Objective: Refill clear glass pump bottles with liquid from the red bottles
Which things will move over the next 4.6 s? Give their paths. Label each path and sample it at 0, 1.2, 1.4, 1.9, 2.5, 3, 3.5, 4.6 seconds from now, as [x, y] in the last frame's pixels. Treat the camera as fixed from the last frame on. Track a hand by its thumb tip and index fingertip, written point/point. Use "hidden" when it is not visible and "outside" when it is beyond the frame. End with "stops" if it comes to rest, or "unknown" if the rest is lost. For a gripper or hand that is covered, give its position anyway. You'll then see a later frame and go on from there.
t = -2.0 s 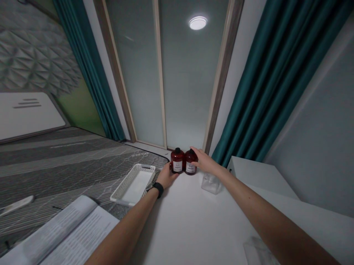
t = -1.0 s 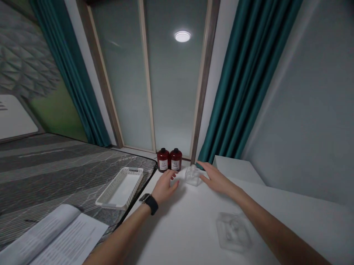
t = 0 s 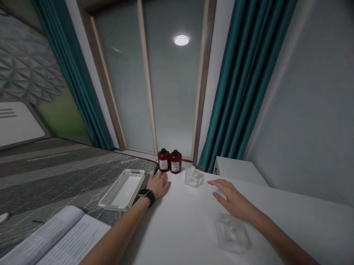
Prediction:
clear square glass bottle: [232, 233] [226, 228] [224, 227] [220, 213] [215, 209] [216, 211] [224, 224] [222, 224]
white pump head with tube: hidden [243, 209] [244, 209] [239, 202] [257, 201] [257, 209] [239, 218] [234, 216]
left hand: [169, 182]/[168, 178] [228, 247]/[228, 214] [225, 244]/[223, 217] [218, 227]/[217, 202] [215, 218]/[213, 192] [218, 223]/[216, 195] [226, 241]/[224, 212] [225, 241]/[223, 214]
right hand: [216, 193]/[207, 184] [240, 214]/[239, 201] [240, 215]/[237, 205] [243, 216]/[235, 213] [266, 205]/[259, 194] [268, 211]/[262, 194] [240, 218]/[234, 211] [235, 225]/[231, 200]

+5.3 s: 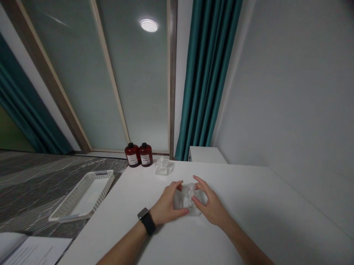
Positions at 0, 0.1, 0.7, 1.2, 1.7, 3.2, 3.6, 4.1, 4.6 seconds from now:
left hand: [186, 212]/[184, 185] [186, 209]/[185, 187] [186, 209]/[186, 191] [186, 209]/[186, 190] [187, 209]/[187, 191] [186, 209]/[186, 188] [185, 209]/[187, 192] stops
right hand: [194, 197]/[193, 177] [194, 197]/[193, 177] [198, 198]/[194, 177] [200, 202]/[193, 178] [197, 200]/[193, 178] [192, 198]/[191, 179] stops

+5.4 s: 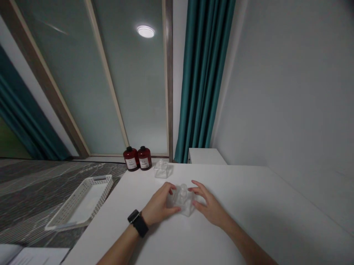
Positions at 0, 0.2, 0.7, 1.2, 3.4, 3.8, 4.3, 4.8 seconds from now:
clear square glass bottle: [181, 201] [180, 201] [163, 203] [131, 189] [123, 182] stops
white pump head with tube: [184, 191] [182, 190] [164, 193] [130, 179] [124, 173] stops
clear square glass pump bottle: [162, 169] [162, 169] [162, 169] [162, 169] [138, 180] [137, 180] stops
left hand: [177, 208]/[177, 191] [178, 211]/[179, 187] [160, 212]/[163, 191] [128, 194]/[128, 176] [121, 190]/[122, 186] [121, 189]/[121, 186] [119, 187]/[120, 185] [119, 187]/[121, 184]
right hand: [192, 201]/[191, 182] [189, 210]/[189, 183] [188, 207]/[184, 189] [172, 187]/[167, 177] [148, 190]/[149, 174] [146, 192]/[147, 176] [145, 189]/[145, 174] [146, 188]/[146, 173]

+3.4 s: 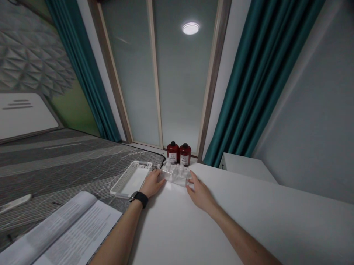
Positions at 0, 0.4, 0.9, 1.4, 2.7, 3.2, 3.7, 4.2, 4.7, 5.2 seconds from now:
left hand: [164, 179]/[164, 175] [163, 178]/[164, 175] [162, 176]/[163, 174] [162, 175]/[163, 173] [162, 176]/[161, 169] [180, 174]/[183, 172] [221, 193]/[225, 193] [216, 200]/[221, 200] [219, 204]/[223, 204] [217, 204]/[222, 205]
right hand: [189, 187]/[190, 171] [187, 189]/[188, 173] [185, 185]/[185, 170] [187, 184]/[186, 169] [188, 183]/[186, 170] [199, 183]/[195, 170] [245, 203]/[237, 192] [242, 209]/[234, 200] [246, 217]/[237, 208] [245, 221]/[234, 212]

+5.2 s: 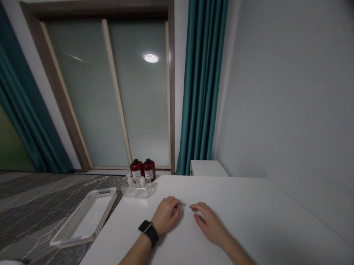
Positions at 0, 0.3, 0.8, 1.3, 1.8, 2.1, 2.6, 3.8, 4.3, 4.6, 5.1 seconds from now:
clear square glass pump bottle: [143, 189] [143, 189] [143, 189] [143, 189] [143, 189] [143, 189] [143, 189] [146, 193] [170, 206] [185, 211] [187, 213]
left hand: [177, 209]/[181, 208] [177, 209]/[181, 209] [179, 214]/[183, 210] [179, 216]/[182, 212] [180, 216]/[182, 212] [179, 217]/[182, 212] [159, 207]/[164, 207] [129, 190]/[131, 188] [156, 199]/[158, 194] [178, 217]/[180, 201] [186, 220]/[185, 198]
right hand: [196, 215]/[189, 210] [197, 218]/[189, 212] [197, 219]/[189, 214] [197, 219]/[189, 214] [196, 219]/[189, 214] [196, 219]/[189, 214] [196, 212]/[189, 210] [148, 197]/[148, 187] [175, 210]/[172, 197] [191, 216]/[188, 201] [194, 218]/[191, 204]

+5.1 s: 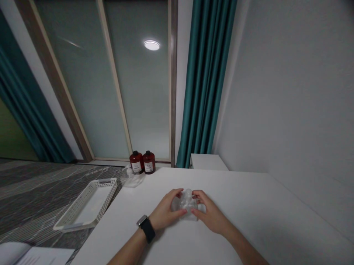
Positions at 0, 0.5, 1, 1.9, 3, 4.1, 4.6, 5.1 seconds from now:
clear square glass pump bottle: [186, 205] [186, 208] [154, 195] [129, 183] [151, 195] [177, 195] [179, 206] [183, 208]
red bottle with white label: [149, 163] [149, 163] [149, 163] [149, 163] [170, 179] [199, 198] [203, 194] [203, 189]
left hand: [185, 212]/[185, 191] [185, 219]/[184, 197] [150, 201]/[151, 187] [131, 186]/[124, 179] [148, 199]/[146, 187] [175, 199]/[177, 183] [177, 212]/[180, 195] [179, 215]/[183, 197]
right hand: [193, 209]/[191, 196] [191, 210]/[187, 200] [186, 207]/[182, 193] [146, 160]/[149, 151] [167, 175]/[167, 166] [199, 196]/[201, 183] [205, 192]/[206, 179] [203, 192]/[208, 176]

